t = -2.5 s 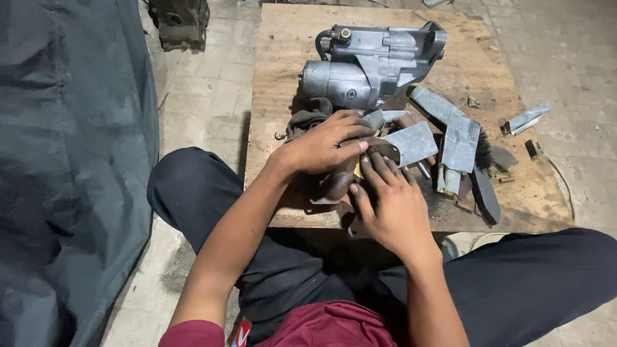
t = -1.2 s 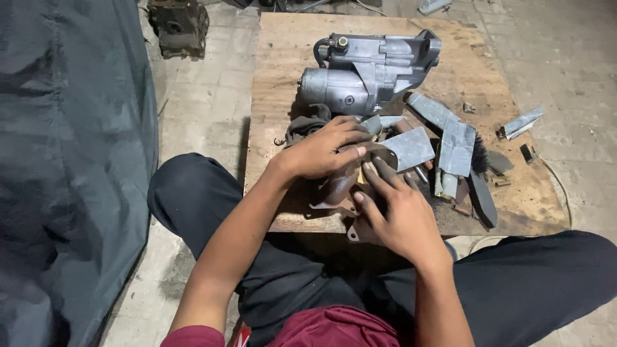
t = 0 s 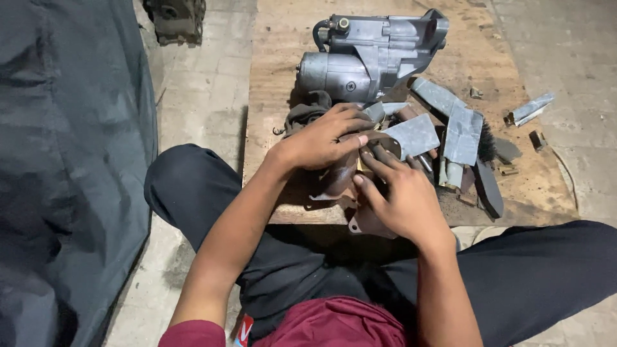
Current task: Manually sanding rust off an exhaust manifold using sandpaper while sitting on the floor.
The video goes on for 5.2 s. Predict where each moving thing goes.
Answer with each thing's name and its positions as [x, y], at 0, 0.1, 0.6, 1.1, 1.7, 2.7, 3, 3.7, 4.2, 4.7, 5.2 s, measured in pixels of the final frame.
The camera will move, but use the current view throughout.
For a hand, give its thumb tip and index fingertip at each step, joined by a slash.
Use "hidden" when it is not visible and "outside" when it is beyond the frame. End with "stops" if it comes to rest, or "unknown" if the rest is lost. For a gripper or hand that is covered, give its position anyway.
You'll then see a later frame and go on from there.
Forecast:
yellow sandpaper piece: [366, 162] [369, 169] [369, 159] [375, 163] [377, 163] [385, 173] [381, 163] [377, 162] [392, 185] [382, 168] [370, 166]
right hand: [361, 182]/[363, 159] [363, 193]/[365, 166] [355, 180]/[370, 150] [358, 198]/[372, 163] [360, 200]/[372, 166] [369, 220]/[377, 182] [363, 205]/[374, 174] [361, 204]/[371, 171] [374, 226]/[382, 185] [361, 206]/[370, 170] [365, 188]/[370, 160]

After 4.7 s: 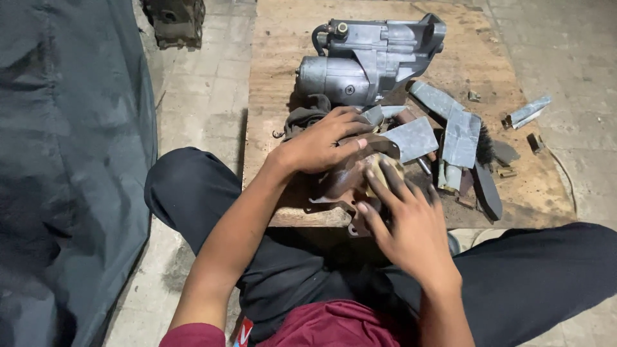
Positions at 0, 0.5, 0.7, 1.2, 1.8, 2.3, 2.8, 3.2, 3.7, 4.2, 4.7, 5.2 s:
yellow sandpaper piece: [382, 171] [370, 169] [387, 185] [376, 172] [377, 176] [371, 171] [376, 177] [386, 202] [382, 203] [381, 179] [369, 172] [365, 175]
right hand: [361, 209]/[370, 174] [365, 191]/[369, 163] [372, 219]/[376, 185] [365, 203]/[368, 167] [369, 200]/[371, 169] [360, 202]/[363, 174] [369, 206]/[375, 171] [371, 237]/[383, 192] [365, 236]/[386, 189] [364, 208]/[384, 168] [359, 195]/[369, 159] [352, 193]/[370, 159]

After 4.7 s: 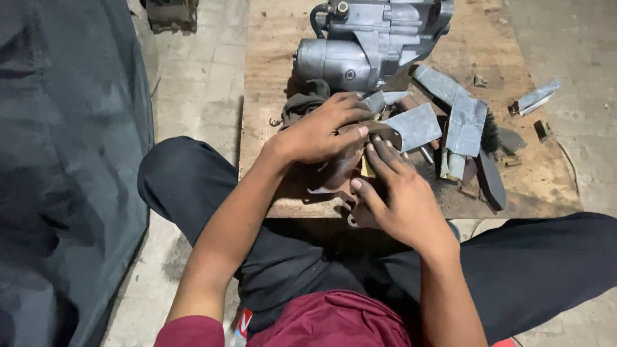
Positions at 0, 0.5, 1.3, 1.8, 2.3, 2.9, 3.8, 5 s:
yellow sandpaper piece: [367, 164] [364, 167] [364, 163] [366, 166] [381, 184] [381, 193] [372, 154] [373, 163]
right hand: [357, 188]/[368, 150] [350, 186]/[369, 150] [349, 182]/[367, 145] [352, 184]/[364, 152] [361, 215]/[378, 172] [362, 225]/[380, 182] [380, 166]/[374, 146] [361, 180]/[373, 148]

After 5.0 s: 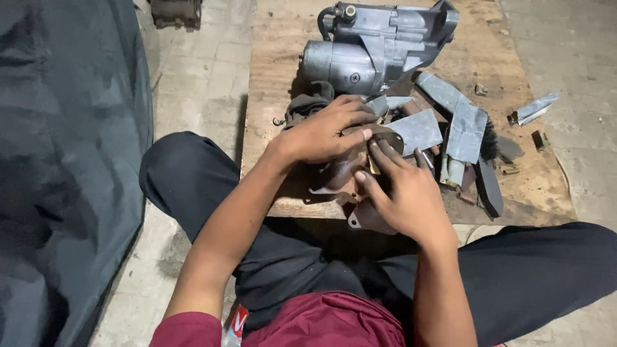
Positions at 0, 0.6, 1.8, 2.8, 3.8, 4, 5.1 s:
yellow sandpaper piece: [374, 164] [374, 160] [391, 176] [376, 159] [390, 174] [373, 158] [383, 173]
right hand: [362, 180]/[373, 149] [354, 189]/[370, 158] [358, 214]/[380, 176] [360, 179]/[373, 149] [358, 210]/[377, 172] [352, 180]/[369, 149] [349, 206]/[378, 165]

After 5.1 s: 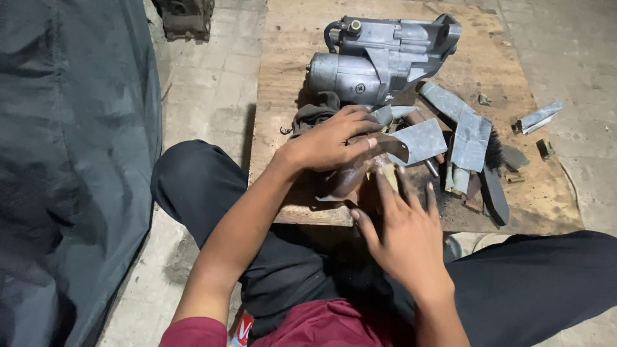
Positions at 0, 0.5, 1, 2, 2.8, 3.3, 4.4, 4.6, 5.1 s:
yellow sandpaper piece: [389, 177] [396, 186] [389, 160] [395, 168] [391, 157] [390, 156] [388, 162] stops
right hand: [356, 210]/[384, 170] [366, 220]/[391, 177] [356, 193]/[384, 152] [369, 200]/[387, 161] [359, 188]/[375, 158] [355, 195]/[374, 158] [356, 197]/[375, 161] [359, 205]/[376, 168] [360, 205]/[375, 168]

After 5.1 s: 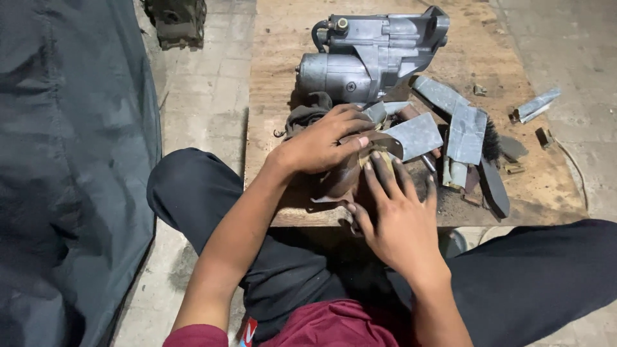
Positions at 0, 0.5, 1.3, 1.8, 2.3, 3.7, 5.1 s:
right hand: [353, 205]/[366, 167] [346, 201]/[365, 162] [344, 197]/[362, 161] [344, 199]/[364, 161] [342, 196]/[363, 162] [340, 202]/[361, 168] [344, 182]/[364, 157]

